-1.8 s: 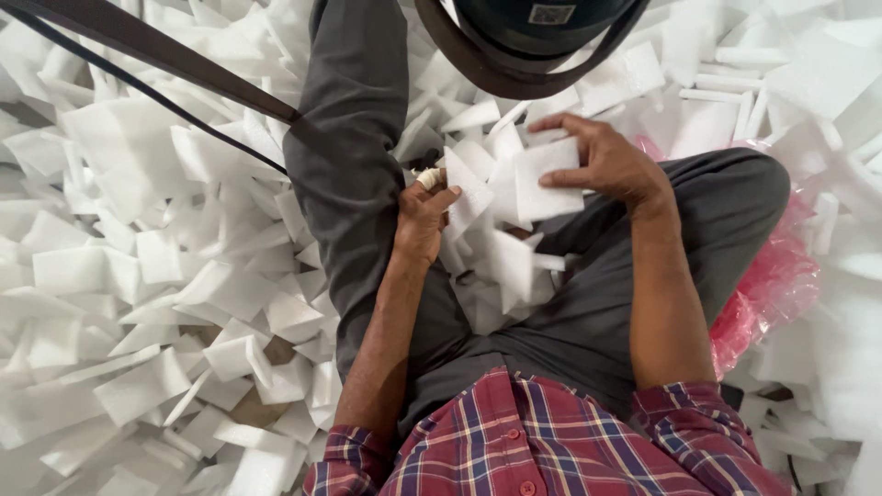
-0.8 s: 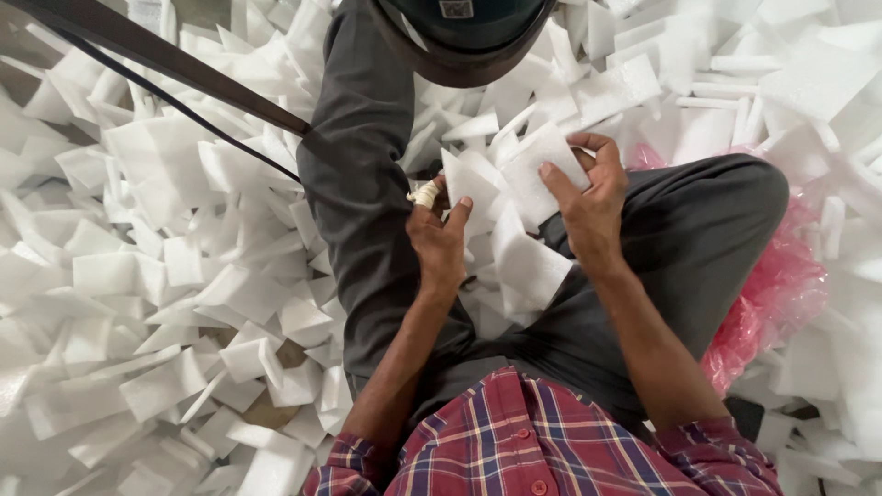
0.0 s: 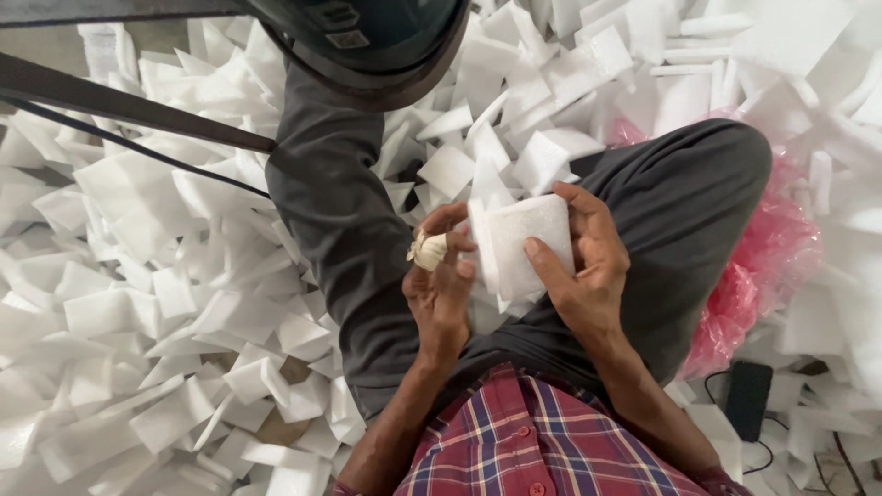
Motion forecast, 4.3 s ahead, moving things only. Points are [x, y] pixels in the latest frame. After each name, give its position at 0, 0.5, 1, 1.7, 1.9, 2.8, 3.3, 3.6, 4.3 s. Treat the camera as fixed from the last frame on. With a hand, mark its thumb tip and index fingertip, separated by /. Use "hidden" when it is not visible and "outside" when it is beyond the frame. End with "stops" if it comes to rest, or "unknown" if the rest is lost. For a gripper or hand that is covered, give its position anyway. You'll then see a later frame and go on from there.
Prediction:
white L-shaped foam piece: [531, 245] [531, 250] [519, 245] [515, 201] [510, 139] [505, 220] [534, 237] [549, 251] [537, 243]
flat white foam square: [480, 242] [480, 246] [470, 241] [461, 213] [451, 158] [469, 226] [493, 242] [500, 252] [489, 237]
left hand: [476, 264]/[471, 249] [491, 269]/[467, 230] [477, 255]/[459, 199] [369, 235]/[433, 153] [327, 179]/[421, 92] [425, 232]/[454, 178] [447, 265]/[473, 198] [417, 272]/[487, 200] [477, 247]/[480, 218]
right hand: [533, 244]/[559, 190] [535, 246]/[569, 192] [520, 246]/[559, 193] [515, 196]/[557, 131] [508, 135]/[561, 63] [498, 218]/[529, 169] [547, 234]/[568, 186] [576, 257]/[596, 196] [560, 266]/[577, 226]

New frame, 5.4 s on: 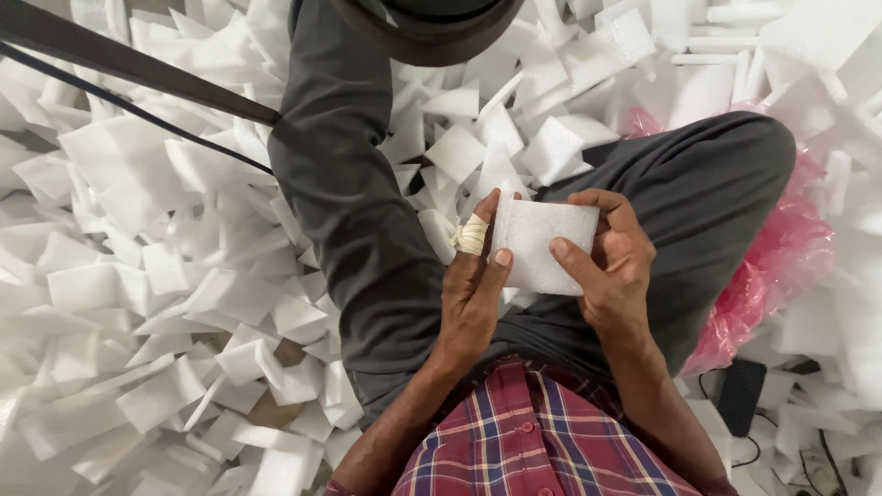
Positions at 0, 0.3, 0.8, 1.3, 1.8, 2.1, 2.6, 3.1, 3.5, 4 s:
white L-shaped foam piece: [550, 247] [547, 240] [550, 169] [512, 96] [503, 240] [514, 245] [529, 244] [519, 268] [531, 259] [534, 221]
flat white foam square: [500, 237] [502, 236] [490, 174] [478, 210] [471, 233] [482, 242] [486, 238] [469, 254] [485, 245] [481, 216]
left hand: [507, 254]/[494, 195] [483, 254]/[485, 201] [390, 230]/[461, 133] [411, 146]/[378, 78] [473, 253]/[459, 211] [507, 273]/[472, 214] [502, 273]/[479, 200] [465, 237]/[495, 230] [486, 247]/[489, 214] [475, 206]/[474, 169]
right hand: [556, 241]/[573, 201] [548, 219]/[556, 192] [543, 147]/[541, 104] [505, 32]/[510, 7] [494, 222]/[495, 202] [506, 228]/[506, 209] [578, 218]/[562, 186] [553, 263]/[545, 243] [548, 250]/[549, 223] [544, 196]/[557, 145]

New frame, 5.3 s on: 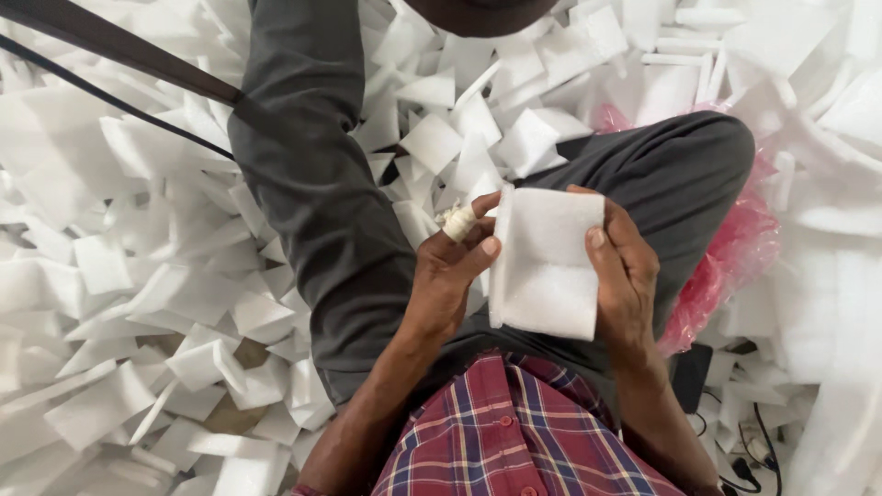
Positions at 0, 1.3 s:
left hand: [498, 242]/[500, 196] [479, 204]/[480, 191]
right hand: [593, 226]/[575, 193] [508, 49]/outside

